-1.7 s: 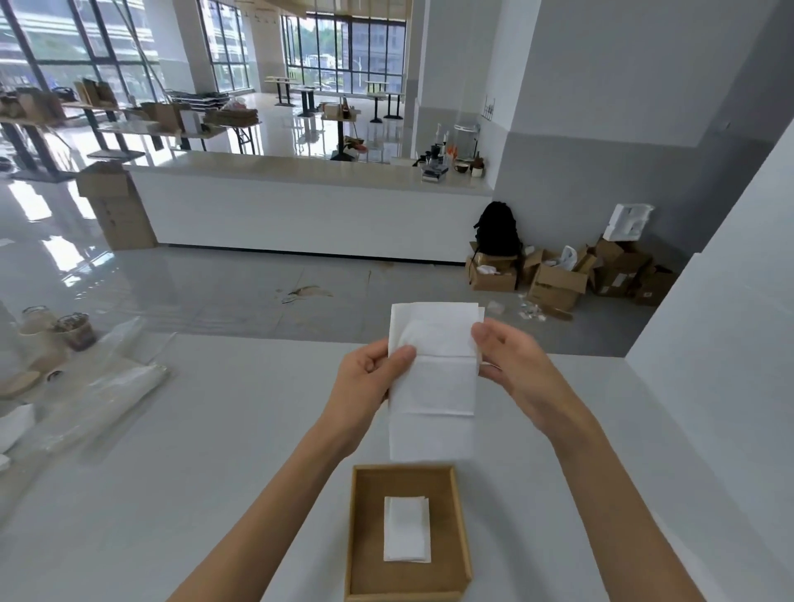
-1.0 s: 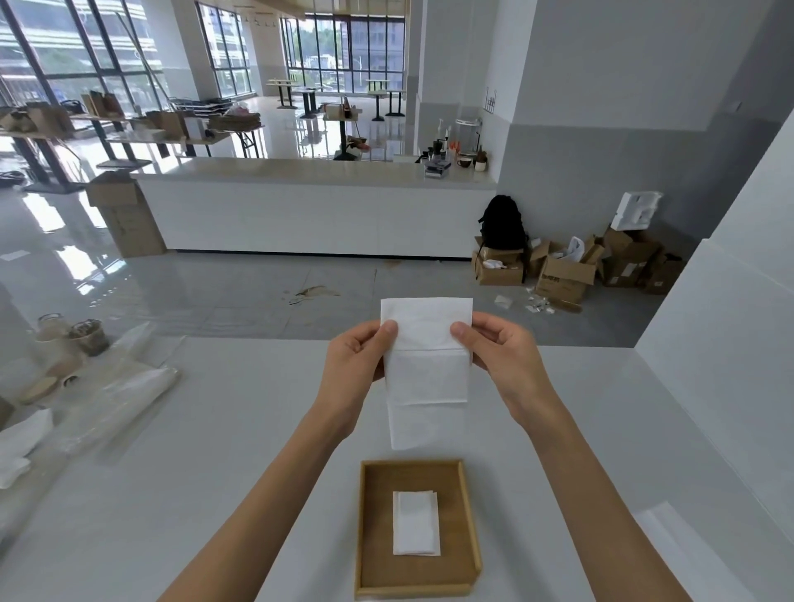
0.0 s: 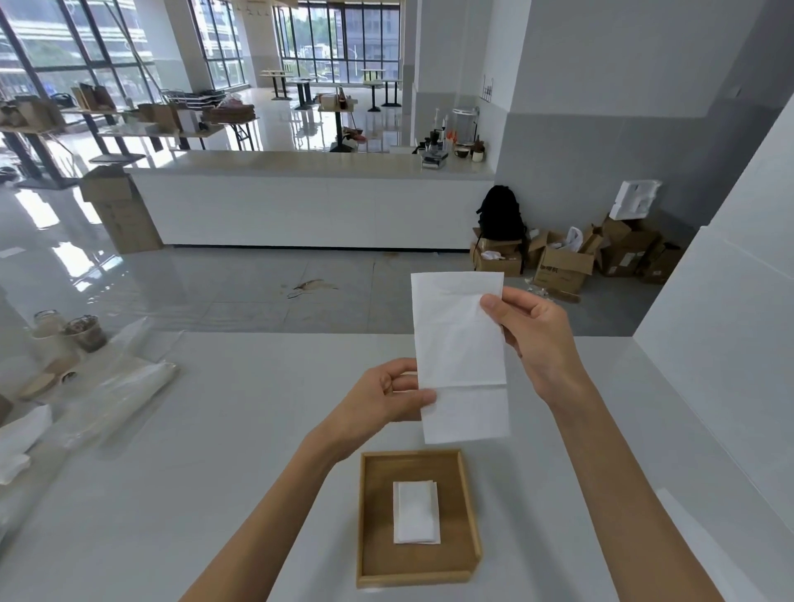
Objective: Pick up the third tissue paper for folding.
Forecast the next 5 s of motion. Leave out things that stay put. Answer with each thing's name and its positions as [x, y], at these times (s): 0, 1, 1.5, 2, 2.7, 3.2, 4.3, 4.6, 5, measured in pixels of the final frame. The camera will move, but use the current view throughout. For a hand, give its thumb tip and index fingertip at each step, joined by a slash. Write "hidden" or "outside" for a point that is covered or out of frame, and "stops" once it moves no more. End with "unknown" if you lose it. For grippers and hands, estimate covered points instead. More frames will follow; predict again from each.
white tissue paper: [460, 356] [446, 353] [444, 348] [450, 357] [441, 354] [439, 351] [437, 351] [463, 339] [501, 357]
left hand: [434, 385]/[439, 363] [406, 329]/[413, 314] [392, 336]/[399, 332] [403, 324]/[420, 326] [402, 328]/[408, 320] [391, 321]/[403, 314] [389, 309]/[391, 290] [432, 333]/[428, 317] [453, 344]/[464, 332]
right hand: [482, 298]/[478, 291] [473, 316]/[472, 288] [485, 325]/[474, 328] [478, 323]/[478, 332] [484, 325]/[475, 336] [483, 324]/[476, 332] [453, 322]/[446, 298] [476, 315]/[469, 296] [510, 332]/[502, 319]

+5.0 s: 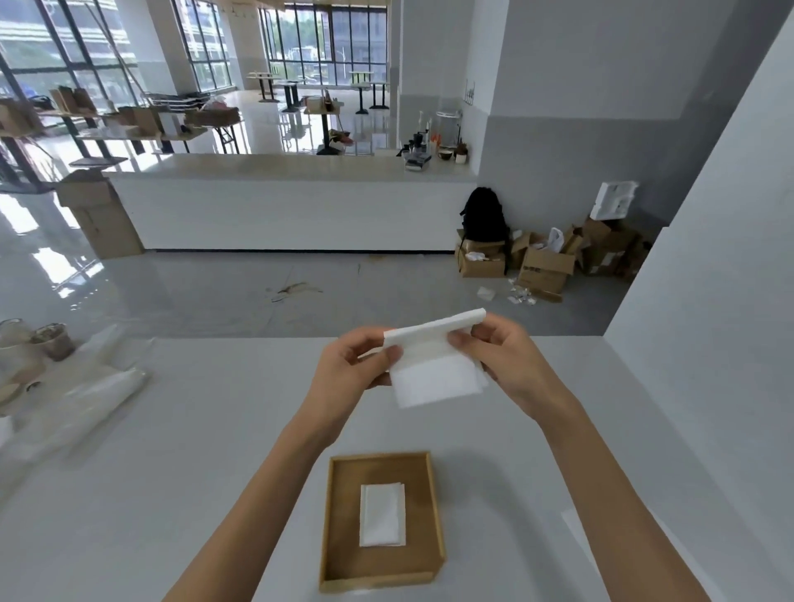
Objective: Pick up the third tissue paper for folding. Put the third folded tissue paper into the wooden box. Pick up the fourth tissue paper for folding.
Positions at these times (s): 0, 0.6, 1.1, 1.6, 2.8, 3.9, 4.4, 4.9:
white tissue paper: [435, 361] [449, 358] [443, 375] [435, 455] [382, 509] stops
white tissue paper: [658, 552] [658, 552] [658, 552] [658, 552] [658, 552] [637, 548] [594, 561] [510, 588]
left hand: [395, 349]/[404, 337] [395, 344]/[422, 347] [413, 378]/[417, 365] [415, 444]/[423, 441] [368, 521]/[372, 500] [527, 528]/[524, 521] [563, 559]/[544, 568] [481, 569]/[489, 572]
right hand: [451, 336]/[442, 323] [487, 340]/[480, 352] [466, 363]/[466, 342] [435, 408]/[414, 388] [393, 530]/[385, 504] [641, 593]/[642, 588] [573, 593]/[569, 586] [561, 599]/[565, 592]

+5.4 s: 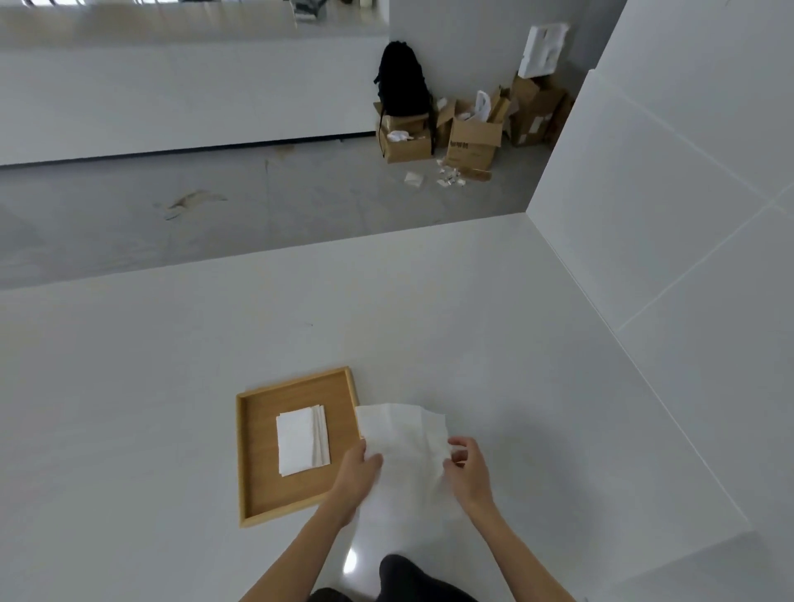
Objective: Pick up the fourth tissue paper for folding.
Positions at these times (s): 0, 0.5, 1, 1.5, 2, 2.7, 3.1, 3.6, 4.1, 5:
white tissue paper: [404, 465] [349, 334] [337, 298] [339, 297] [340, 307] [352, 280] [401, 317] [361, 317] [369, 332] [368, 320]
left hand: [377, 460]/[387, 454] [290, 329]/[295, 312] [241, 304]/[241, 276] [243, 293]/[250, 276] [254, 304]/[256, 288] [234, 273]/[230, 260] [364, 312]/[379, 301] [316, 294]/[339, 293] [301, 298]/[325, 282] [329, 313]/[312, 283]
right hand: [449, 464]/[449, 445] [408, 340]/[388, 300] [389, 273]/[380, 241] [398, 264]/[395, 240] [408, 281]/[399, 263] [416, 211]/[414, 179] [345, 235]/[310, 201] [377, 291]/[362, 286] [385, 293]/[368, 276] [377, 299]/[394, 242]

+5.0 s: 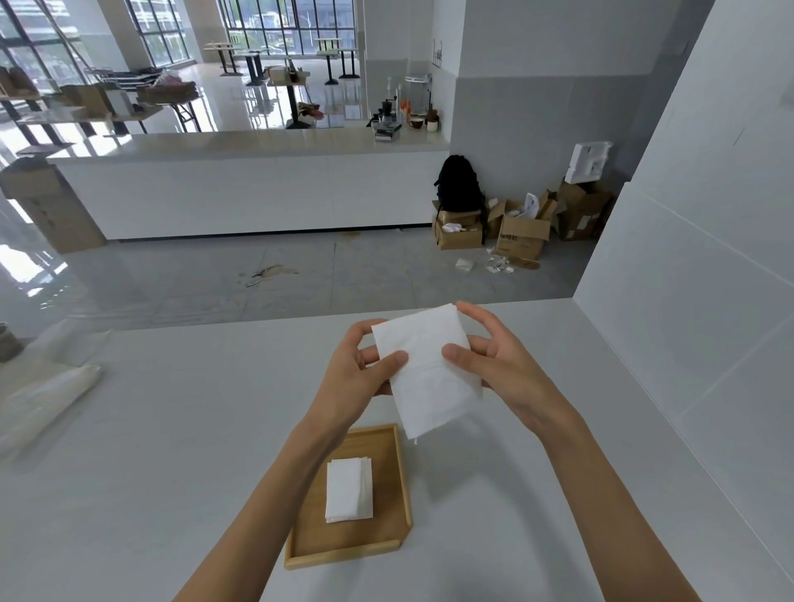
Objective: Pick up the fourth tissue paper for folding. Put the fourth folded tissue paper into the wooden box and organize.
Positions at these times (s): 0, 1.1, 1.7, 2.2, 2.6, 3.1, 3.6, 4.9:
white tissue paper: [427, 369] [439, 365] [417, 375] [409, 365] [398, 356] [344, 394] [313, 416] [349, 489]
left hand: [403, 352]/[392, 328] [392, 353]/[407, 350] [400, 387]/[393, 363] [406, 360]/[421, 347] [399, 362]/[411, 331] [334, 402]/[330, 365] [287, 442]/[294, 398] [335, 502]/[332, 468]
right hand: [443, 341]/[456, 303] [464, 349]/[446, 353] [442, 355]/[441, 324] [416, 342]/[391, 319] [411, 346]/[383, 316] [364, 391]/[367, 342] [328, 422]/[317, 392] [358, 492]/[372, 463]

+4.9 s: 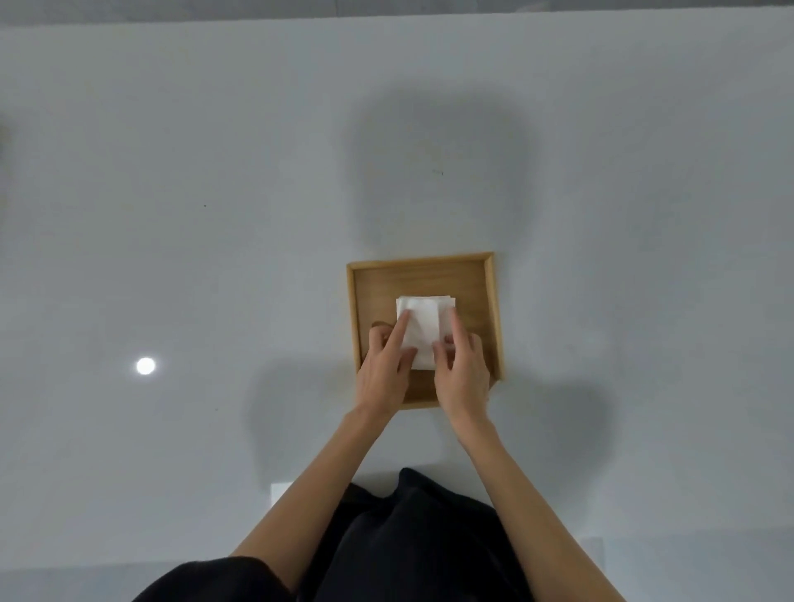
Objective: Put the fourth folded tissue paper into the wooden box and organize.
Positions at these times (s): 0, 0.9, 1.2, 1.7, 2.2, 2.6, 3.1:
left hand: [409, 349]/[401, 308] [413, 351]/[411, 312] [423, 347]/[411, 306] [422, 341]/[398, 304] [418, 336]/[411, 319] [409, 338]/[395, 313] [370, 363]/[349, 340]
right hand: [439, 344]/[457, 308] [443, 354]/[449, 311] [448, 346]/[450, 307] [435, 339]/[452, 305] [452, 326]/[464, 307] [456, 327]/[465, 306] [501, 349]/[513, 336]

